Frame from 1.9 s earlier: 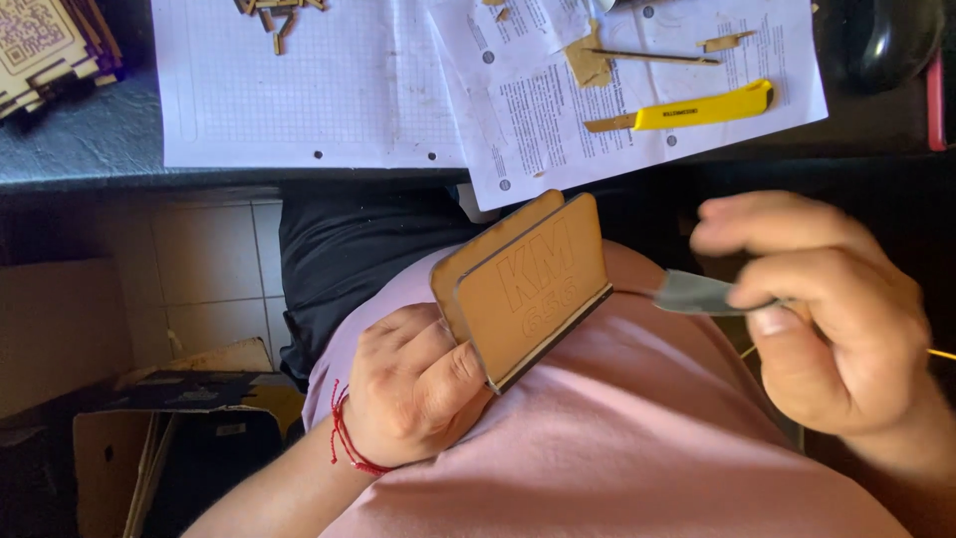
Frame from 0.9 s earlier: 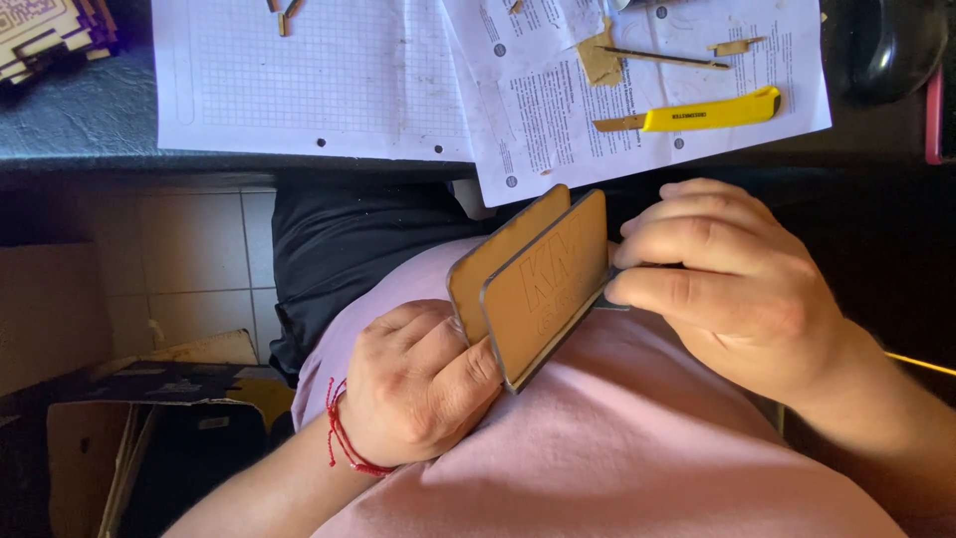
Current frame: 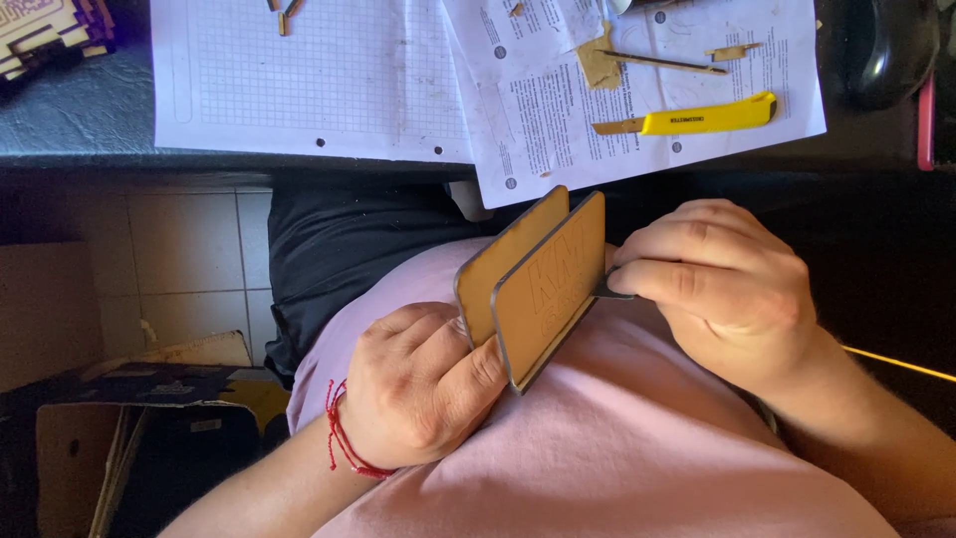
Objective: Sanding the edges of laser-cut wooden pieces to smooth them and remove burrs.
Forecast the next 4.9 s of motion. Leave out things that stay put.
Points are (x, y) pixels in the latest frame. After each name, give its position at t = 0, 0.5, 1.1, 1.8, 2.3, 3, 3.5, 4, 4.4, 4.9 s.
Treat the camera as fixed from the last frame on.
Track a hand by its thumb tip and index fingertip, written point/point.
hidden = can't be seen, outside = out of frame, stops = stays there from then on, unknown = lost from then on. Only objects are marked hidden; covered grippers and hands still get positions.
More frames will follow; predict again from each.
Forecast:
wooden holder engraved KM 656: (535, 285) (551, 288) (545, 287) (545, 273) (544, 268) (542, 264) (541, 267) (541, 264) (538, 264) (530, 261)
small gray sandpaper piece: (609, 290) (578, 347) (593, 301) (588, 302) (548, 367) (578, 317) (552, 363) (541, 371) (532, 377) (576, 300)
left hand: (494, 352)/(523, 327) (513, 351)/(542, 321) (503, 351)/(537, 323) (512, 349)/(536, 312) (509, 344)/(532, 311) (512, 348)/(536, 306) (512, 339)/(535, 307) (511, 340)/(523, 314) (503, 339)/(529, 303) (508, 329)/(525, 304)
right hand: (634, 257)/(615, 279) (587, 322)/(573, 337) (613, 273)/(596, 284) (619, 290)/(595, 301) (560, 372)/(551, 359) (589, 333)/(583, 333) (569, 367)/(560, 352) (582, 365)/(560, 338) (552, 374)/(543, 363) (604, 283)/(578, 289)

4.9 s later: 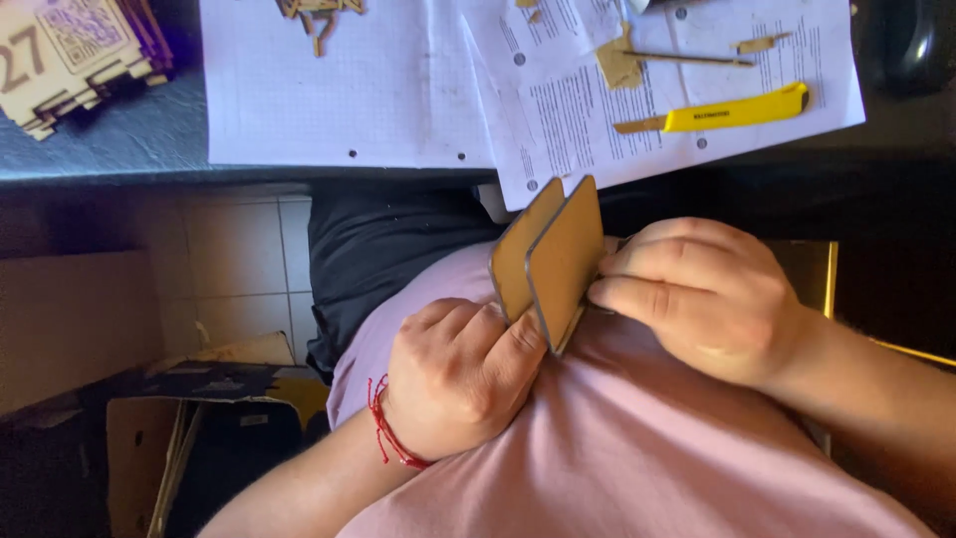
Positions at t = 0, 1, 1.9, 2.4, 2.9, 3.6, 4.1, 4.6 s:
wooden holder engraved KM 656: (550, 262) (554, 277) (556, 301) (557, 304) (552, 283) (559, 304) stops
small gray sandpaper piece: (595, 299) hidden (643, 312) (684, 253) (748, 261) (795, 323) (664, 334) (612, 324)
left hand: (529, 328)/(546, 303) (525, 341)/(548, 318) (514, 384)/(542, 360) (511, 418)/(532, 368) (511, 341)/(537, 328) (516, 379)/(534, 364) (516, 375)/(544, 360) (520, 362)/(543, 357)
right hand: (622, 282)/(597, 288) (638, 294)/(621, 280) (683, 337)/(652, 313) (704, 235)/(694, 253) (766, 259)/(759, 236) (762, 308)/(752, 280) (694, 297)/(670, 301) (650, 308)/(624, 314)

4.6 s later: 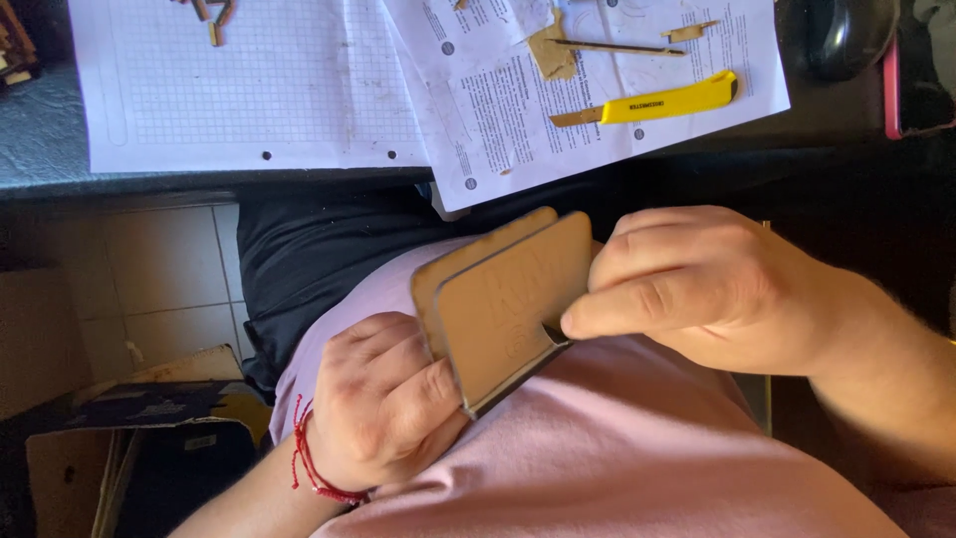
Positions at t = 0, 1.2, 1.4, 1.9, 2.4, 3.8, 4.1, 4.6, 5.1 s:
wooden holder engraved KM 656: (502, 308) (516, 313) (514, 311) (516, 313) (512, 311) (522, 310) (518, 304) stops
small gray sandpaper piece: (556, 332) (615, 296) (622, 287) (602, 337) (607, 319) (604, 320) (599, 302) (591, 314) (561, 321)
left hand: (462, 379)/(489, 369) (464, 384)/(494, 371) (467, 381)/(497, 369) (469, 381)/(496, 372) (467, 381)/(491, 373) (476, 388)/(502, 364) (479, 372)/(508, 354) (489, 378)/(503, 357) (482, 366)/(502, 341)
right hand: (593, 312)/(566, 321) (632, 288)/(600, 315) (635, 275)/(600, 310) (620, 323)/(602, 315) (622, 307)/(610, 308) (619, 290)/(608, 299) (588, 316)/(580, 314) (593, 355)/(571, 341) (570, 336)/(554, 338)

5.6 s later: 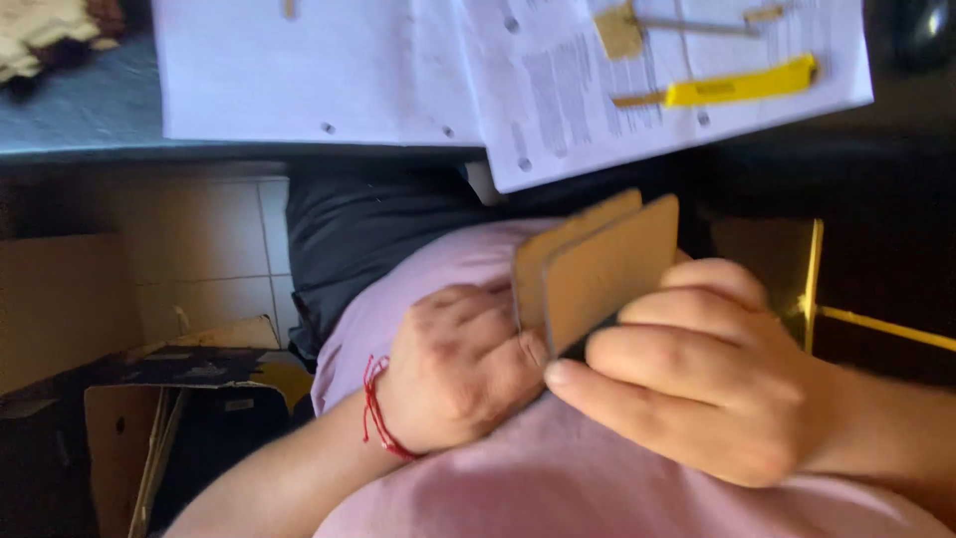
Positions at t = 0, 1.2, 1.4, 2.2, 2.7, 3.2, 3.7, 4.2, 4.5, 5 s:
wooden holder engraved KM 656: (595, 269) (583, 265) (571, 257) (579, 254) (583, 264) (567, 269) (564, 303) (551, 303) (544, 289) (544, 272)
small gray sandpaper piece: (587, 342) (605, 298) (608, 290) hidden hidden (625, 261) (769, 236) (764, 250) (760, 260) (752, 283)
left hand: (543, 357)/(543, 355) (543, 344)/(567, 306) (531, 338)/(565, 299) (542, 335)/(564, 298) (554, 324)/(572, 290) (533, 355)/(556, 317) (515, 393)/(522, 369) (495, 344)/(514, 312) (515, 370)/(534, 345) (509, 377)/(506, 369)
right hand: (604, 382)/(566, 379) (624, 340)/(599, 325) (621, 333)/(593, 313) (592, 386)/(582, 361) (583, 390)/(575, 374) (630, 305)/(610, 302) (811, 217)/(782, 244) (686, 359)/(669, 351) (769, 217)/(799, 221) (650, 367)/(706, 266)

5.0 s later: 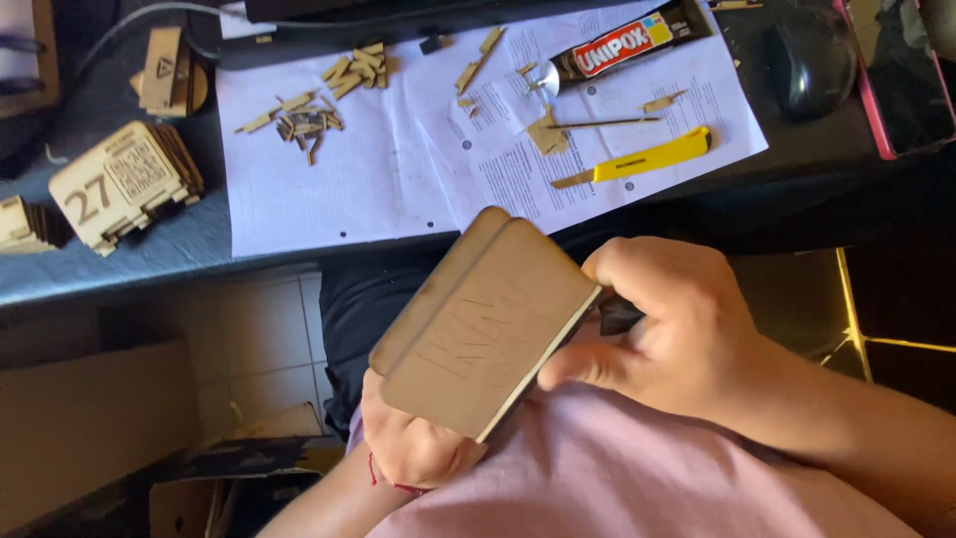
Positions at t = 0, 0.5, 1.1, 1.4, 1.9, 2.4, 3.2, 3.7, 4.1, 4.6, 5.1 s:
wooden holder engraved KM 656: (482, 324) (475, 304) (502, 300) (497, 311) (515, 309) (548, 302) (552, 356) (554, 368) (562, 360) (567, 361) (573, 373)
small gray sandpaper piece: (617, 314) (608, 328) (614, 320) (632, 325) (661, 334) (667, 378) (621, 349) (635, 367) (634, 337) (618, 330) (619, 340)
left hand: (468, 407)/(474, 405) (467, 399)/(467, 407) (503, 390)/(507, 383) (503, 392)/(508, 387) (479, 389)/(466, 405) (471, 376)/(478, 399) (568, 387)/(533, 270) (572, 392)/(524, 286) (573, 406)/(532, 275) (577, 395)/(546, 287) (563, 451)/(543, 299)
right hand: (549, 382)/(594, 305) (625, 280)/(607, 311) (544, 363)/(605, 279) (632, 289)/(596, 282) (660, 341)/(646, 340) (676, 337)/(614, 332) (542, 395)/(561, 280) (539, 408)/(568, 290) (563, 415)/(575, 239) (569, 340)/(540, 254) (574, 385)/(551, 262)

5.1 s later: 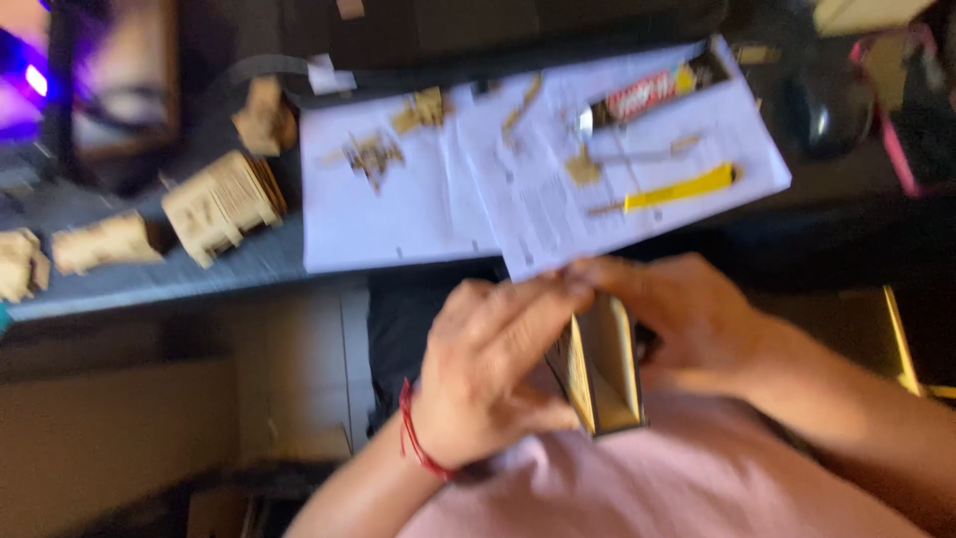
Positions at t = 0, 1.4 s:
wooden holder engraved KM 656: (602, 363) (512, 355)
small gray sandpaper piece: (645, 341) (560, 328)
left hand: (593, 420)/(577, 293) (441, 319)/(445, 297)
right hand: (603, 383)/(584, 270) (518, 385)/(469, 281)

